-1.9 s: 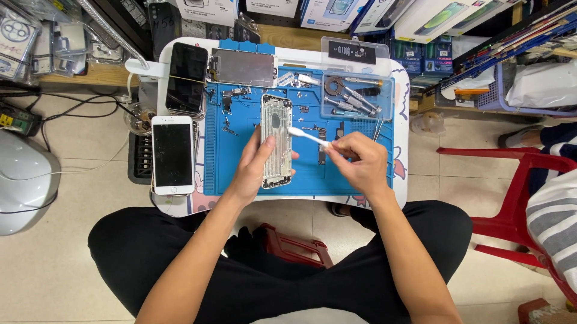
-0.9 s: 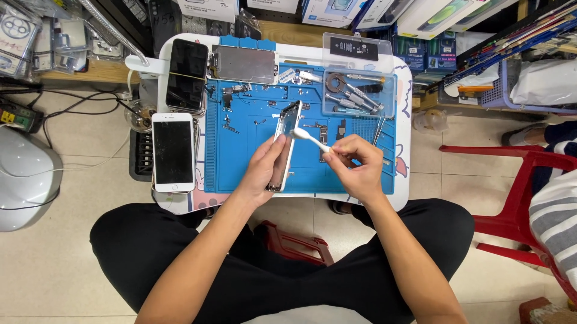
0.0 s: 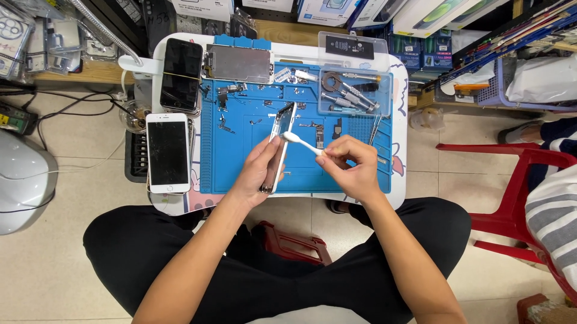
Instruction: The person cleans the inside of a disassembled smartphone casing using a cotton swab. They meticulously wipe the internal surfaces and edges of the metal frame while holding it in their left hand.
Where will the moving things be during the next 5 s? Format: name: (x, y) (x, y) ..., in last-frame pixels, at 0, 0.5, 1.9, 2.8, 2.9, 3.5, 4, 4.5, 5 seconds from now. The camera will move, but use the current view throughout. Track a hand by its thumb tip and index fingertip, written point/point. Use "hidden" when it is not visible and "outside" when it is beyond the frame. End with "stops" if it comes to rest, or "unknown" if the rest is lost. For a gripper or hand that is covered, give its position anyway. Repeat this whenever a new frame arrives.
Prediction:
silver metal phone casing: (279, 148) (285, 155) (282, 155) (277, 147) (279, 150) (277, 147) (275, 147) (280, 159) (260, 133)
white toothbrush: (316, 151) (331, 143) (324, 145) (326, 149) (322, 151) (318, 151) (311, 157) (334, 142) (311, 159)
left hand: (279, 136)/(282, 146) (287, 141)/(293, 143) (282, 144)/(291, 142) (276, 133)/(278, 138) (278, 135)/(281, 139) (274, 136)/(280, 137) (272, 136)/(279, 135) (282, 147)/(291, 136) (243, 119)/(274, 111)
right hand: (318, 155)/(323, 156) (330, 145)/(338, 147) (325, 147)/(332, 149) (325, 149)/(332, 152) (320, 154)/(329, 155) (317, 152)/(324, 155) (310, 160)/(318, 162) (335, 143)/(342, 149) (316, 162)/(320, 163)

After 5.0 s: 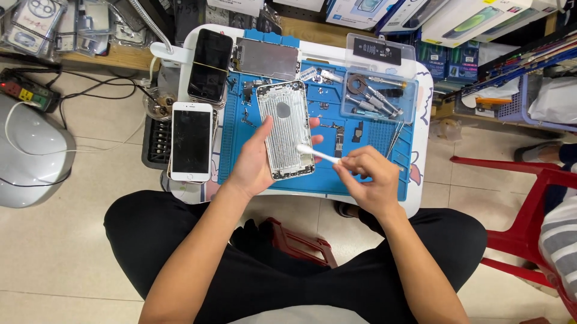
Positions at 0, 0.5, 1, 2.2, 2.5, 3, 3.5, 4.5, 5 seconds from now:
silver metal phone casing: (286, 130) (242, 124) (233, 124) (150, 105) (145, 103) (154, 101) (156, 101) (292, 129) (318, 154)
white toothbrush: (333, 159) (293, 181) (309, 158) (275, 158) (231, 147) (227, 118) hidden hidden hidden
left hand: (271, 114)/(300, 109) (209, 130)/(234, 100) (201, 132)/(227, 100) (124, 133)/(130, 86) (118, 127)/(128, 82) (121, 123)/(139, 80) (121, 120)/(141, 79) (283, 128)/(284, 107) (311, 146)/(299, 116)
right hand: (337, 163)/(341, 164) (299, 183)/(303, 188) (314, 160)/(319, 168) (272, 164)/(274, 155) (231, 153)/(228, 142) (226, 125)/(228, 119) (219, 125)/(224, 117) (320, 147)/(312, 148) (340, 143)/(334, 140)

